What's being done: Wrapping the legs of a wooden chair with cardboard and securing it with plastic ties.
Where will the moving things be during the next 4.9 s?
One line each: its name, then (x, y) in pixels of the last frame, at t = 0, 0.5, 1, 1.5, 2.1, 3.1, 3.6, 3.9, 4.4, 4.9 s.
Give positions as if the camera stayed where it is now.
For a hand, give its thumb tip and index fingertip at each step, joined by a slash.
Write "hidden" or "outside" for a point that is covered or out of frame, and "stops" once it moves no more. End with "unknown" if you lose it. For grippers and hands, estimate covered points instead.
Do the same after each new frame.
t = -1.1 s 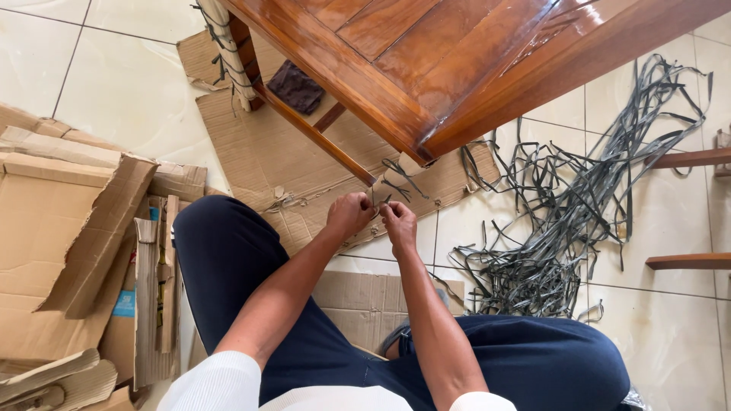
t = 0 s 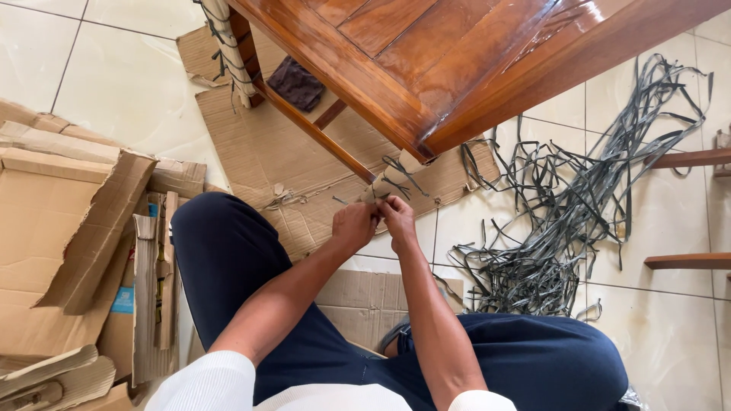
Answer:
left hand: (376, 216)/(377, 216) (375, 205)/(374, 204) (370, 213)/(374, 213) (362, 211)/(365, 207) (374, 192)/(375, 193) (370, 197)/(373, 196) (368, 204)/(366, 204) (361, 196)/(356, 197) (357, 192)/(351, 192) (365, 208)/(367, 208)
right hand: (379, 199)/(379, 203) (383, 198)/(382, 203) (384, 204)/(383, 206) (378, 202)/(377, 196) (378, 200)/(380, 197) (382, 203)/(380, 198) (384, 203)/(387, 199) (390, 197)/(393, 196) (394, 196)/(397, 195) (378, 205)/(375, 197)

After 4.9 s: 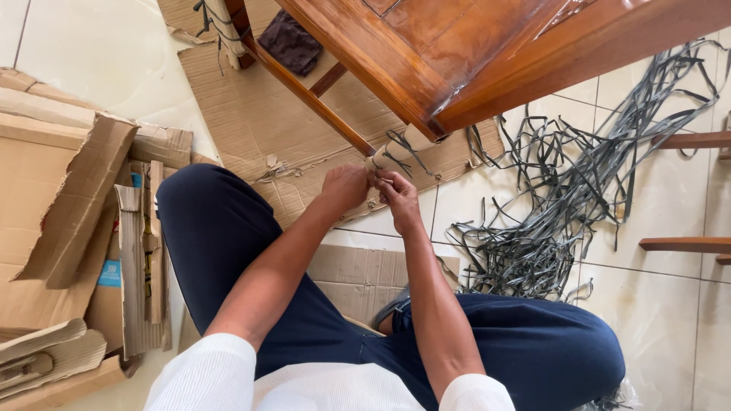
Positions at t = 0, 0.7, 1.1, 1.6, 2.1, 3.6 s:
left hand: (366, 184)/(368, 185) (372, 162)/(368, 169) (376, 167)/(372, 169) (375, 164)/(370, 171) (374, 166)/(367, 171) (371, 164)/(369, 165)
right hand: (380, 181)/(376, 173) (378, 178)/(379, 175) (376, 180)/(376, 176) (380, 176)/(382, 175) (380, 177)/(380, 171) (371, 184)/(370, 188)

